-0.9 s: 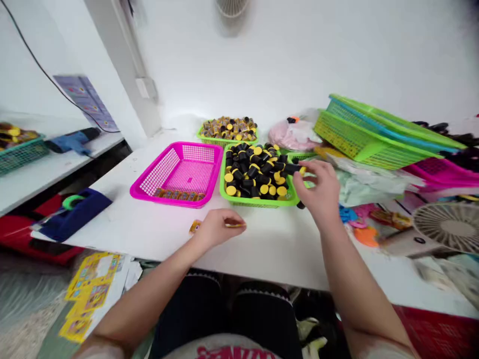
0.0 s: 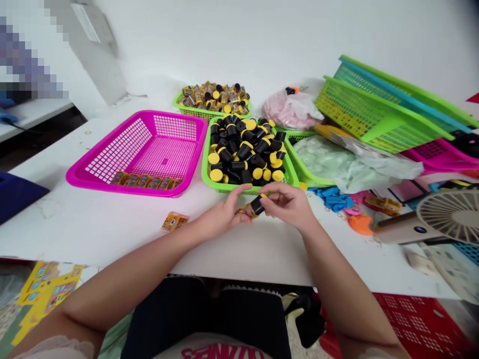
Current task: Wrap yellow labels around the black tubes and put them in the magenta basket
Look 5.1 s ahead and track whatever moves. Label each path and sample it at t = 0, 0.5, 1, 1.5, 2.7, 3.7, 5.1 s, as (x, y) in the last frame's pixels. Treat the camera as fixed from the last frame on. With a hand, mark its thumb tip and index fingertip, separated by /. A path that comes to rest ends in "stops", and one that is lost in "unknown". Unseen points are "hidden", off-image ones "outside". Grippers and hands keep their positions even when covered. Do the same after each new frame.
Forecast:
black tube with yellow cap: (257, 205) (249, 205) (241, 210) (236, 210) (180, 172) hidden hidden
black tube with yellow cap: hidden hidden hidden hidden (262, 171) (262, 176) (245, 205)
yellow printed label: (245, 211) (240, 210) (241, 214) (236, 213) (180, 175) hidden hidden
yellow printed label: (174, 221) (174, 221) (174, 221) (174, 221) (174, 221) (208, 205) (228, 209)
left hand: (250, 219)/(250, 189) (257, 218)/(241, 183) (258, 225)/(242, 196) (251, 222)/(240, 195) (187, 166)/(186, 160) (205, 219)/(215, 214) (244, 218)/(229, 170)
right hand: (260, 201)/(259, 195) (250, 215)/(252, 200) (240, 223)/(237, 203) (237, 226)/(234, 206) (265, 173)/(265, 164) (264, 182)/(267, 174) (247, 214)/(243, 199)

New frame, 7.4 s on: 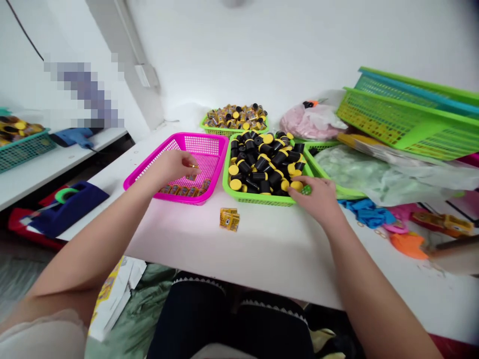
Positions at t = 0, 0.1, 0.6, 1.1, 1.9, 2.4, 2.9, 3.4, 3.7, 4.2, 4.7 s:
black tube with yellow cap: (296, 186) (296, 186) (312, 178) (300, 183) (283, 194) (268, 207) (256, 208) (252, 213) (249, 215) (244, 216) (248, 214)
yellow printed label: hidden hidden hidden (225, 268) (259, 209) (256, 211) (249, 211) (251, 216) (248, 219) stops
left hand: (200, 172)/(195, 171) (201, 173)/(197, 173) (223, 192)/(226, 188) (217, 287)/(230, 274) (258, 208)/(261, 191) (254, 213)/(252, 184) (261, 219)/(245, 176) (263, 221)/(256, 194) (265, 225)/(256, 193) (258, 229)/(253, 188) (259, 228)/(250, 204)
right hand: (288, 187)/(291, 181) (289, 188)/(292, 183) (314, 184)/(314, 172) (302, 188)/(303, 177) (287, 195)/(286, 183) (270, 209)/(266, 201) (260, 217)/(265, 214) (255, 225)/(252, 206) (249, 227)/(248, 209) (249, 228)/(242, 216) (248, 230)/(247, 209)

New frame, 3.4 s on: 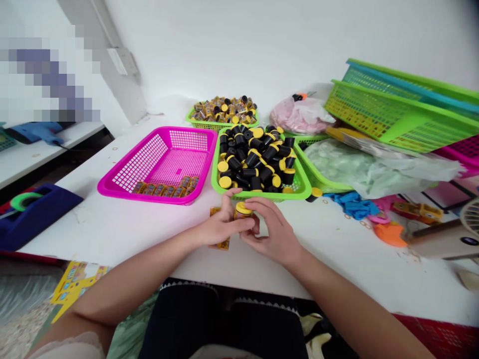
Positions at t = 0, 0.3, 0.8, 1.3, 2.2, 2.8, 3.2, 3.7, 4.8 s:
black tube with yellow cap: (242, 212) (240, 215) (234, 216) (238, 215) (173, 180) hidden hidden hidden hidden
black tube with yellow cap: hidden hidden hidden hidden (279, 177) (274, 180) (267, 188) (259, 203) (241, 207)
yellow printed label: (242, 216) (239, 219) (233, 220) (236, 220) (173, 182) hidden hidden hidden hidden
yellow printed label: hidden hidden hidden hidden hidden (216, 273) (242, 206) (243, 209) (236, 209)
left hand: (255, 221)/(247, 192) (257, 225)/(246, 191) (250, 229)/(244, 186) (250, 230)/(241, 203) (182, 178)/(176, 177) (207, 300)/(223, 281) (245, 209)/(240, 203) (244, 208)/(247, 210) (248, 218)/(240, 183)
right hand: (246, 225)/(243, 206) (240, 228)/(238, 210) (240, 229)/(232, 217) (239, 231)/(237, 211) (276, 181)/(279, 170) (273, 190)/(279, 175) (270, 196)/(274, 182) (266, 201)/(261, 195) (262, 205)/(260, 208)

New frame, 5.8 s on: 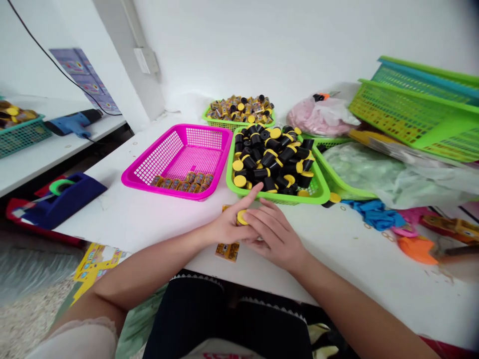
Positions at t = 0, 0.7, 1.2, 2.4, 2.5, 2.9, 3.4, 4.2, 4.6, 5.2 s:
black tube with yellow cap: (242, 218) (243, 212) (178, 160) hidden hidden hidden hidden hidden hidden hidden
black tube with yellow cap: hidden hidden hidden (296, 181) (295, 183) (288, 187) (292, 197) (290, 199) (291, 200) (282, 204)
yellow printed label: (241, 222) (239, 215) (179, 163) hidden hidden hidden hidden hidden hidden hidden
yellow printed label: hidden hidden (228, 249) (234, 247) (235, 234) (246, 216) (259, 198) (260, 206) stops
left hand: (261, 234)/(260, 186) (258, 227)/(253, 195) (186, 162)/(183, 160) (219, 257)/(234, 247) (223, 243)/(234, 236) (249, 220)/(252, 220) (262, 196)/(262, 193) (264, 200)/(267, 194) (268, 207)/(267, 192) (263, 201)/(269, 195)
right hand: (245, 236)/(242, 217) (252, 228)/(251, 210) (263, 193)/(262, 186) (293, 188)/(299, 174) (293, 188)/(297, 175) (285, 195)/(292, 181) (301, 200)/(294, 190) (303, 199)/(293, 192) (304, 198)/(293, 192) (292, 199)/(282, 197)

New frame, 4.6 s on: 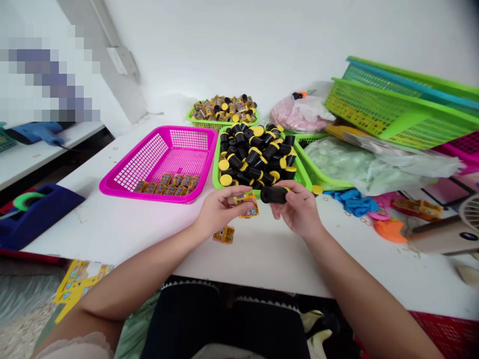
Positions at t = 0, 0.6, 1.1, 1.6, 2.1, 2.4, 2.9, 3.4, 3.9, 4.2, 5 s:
black tube with yellow cap: (275, 195) (267, 199) (260, 202) (255, 204) (257, 204) (249, 206) (249, 203) (251, 203) (245, 211) (242, 212) (164, 166)
yellow printed label: (247, 205) (247, 205) (240, 204) (239, 205) (244, 205) (241, 208) (243, 208) (243, 208) (244, 216) (241, 216) (164, 170)
left hand: (254, 204)/(252, 189) (248, 198)/(255, 192) (256, 214)/(250, 192) (254, 213)/(254, 196) (255, 213)/(258, 197) (257, 218)/(257, 193) (253, 215)/(247, 180) (254, 216)/(244, 178) (264, 223)/(251, 191) (256, 223)/(247, 189) (173, 169)/(171, 164)
right hand: (286, 193)/(276, 187) (275, 195)/(267, 193) (263, 203)/(261, 196) (255, 212)/(256, 199) (248, 208)/(247, 197) (251, 208)/(244, 193) (253, 211)/(255, 204) (253, 213)/(254, 199) (248, 224)/(244, 203) (245, 224)/(239, 209) (262, 180)/(258, 167)

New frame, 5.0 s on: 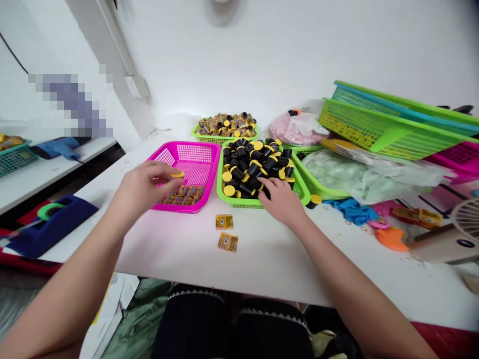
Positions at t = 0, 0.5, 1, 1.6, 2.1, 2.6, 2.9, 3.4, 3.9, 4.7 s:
black tube with yellow cap: (175, 178) (164, 189) hidden hidden hidden hidden hidden hidden hidden hidden
black tube with yellow cap: hidden hidden (275, 185) (275, 191) (269, 193) (272, 196) (268, 207) (255, 211) (249, 209) (240, 219)
yellow printed label: (174, 182) (164, 191) hidden hidden hidden hidden hidden hidden hidden hidden
yellow printed label: (228, 242) (228, 242) (228, 242) (237, 262) (234, 249) (255, 216) (254, 214) (244, 213) (245, 211) (239, 222)
left hand: (183, 181)/(181, 176) (169, 187)/(168, 187) (209, 214)/(216, 203) (221, 277)/(241, 265) (231, 246)/(234, 255) (255, 215)/(257, 209) (252, 214)/(255, 212) (253, 223)/(252, 193) (253, 217)/(231, 178) (254, 229)/(246, 191)
right hand: (263, 190)/(259, 178) (266, 191)/(257, 178) (270, 188)/(270, 176) (271, 198)/(272, 185) (271, 200)/(269, 185) (277, 194)/(276, 188) (275, 201)/(269, 200) (257, 221)/(256, 206) (249, 226)/(248, 205) (241, 232)/(236, 214)

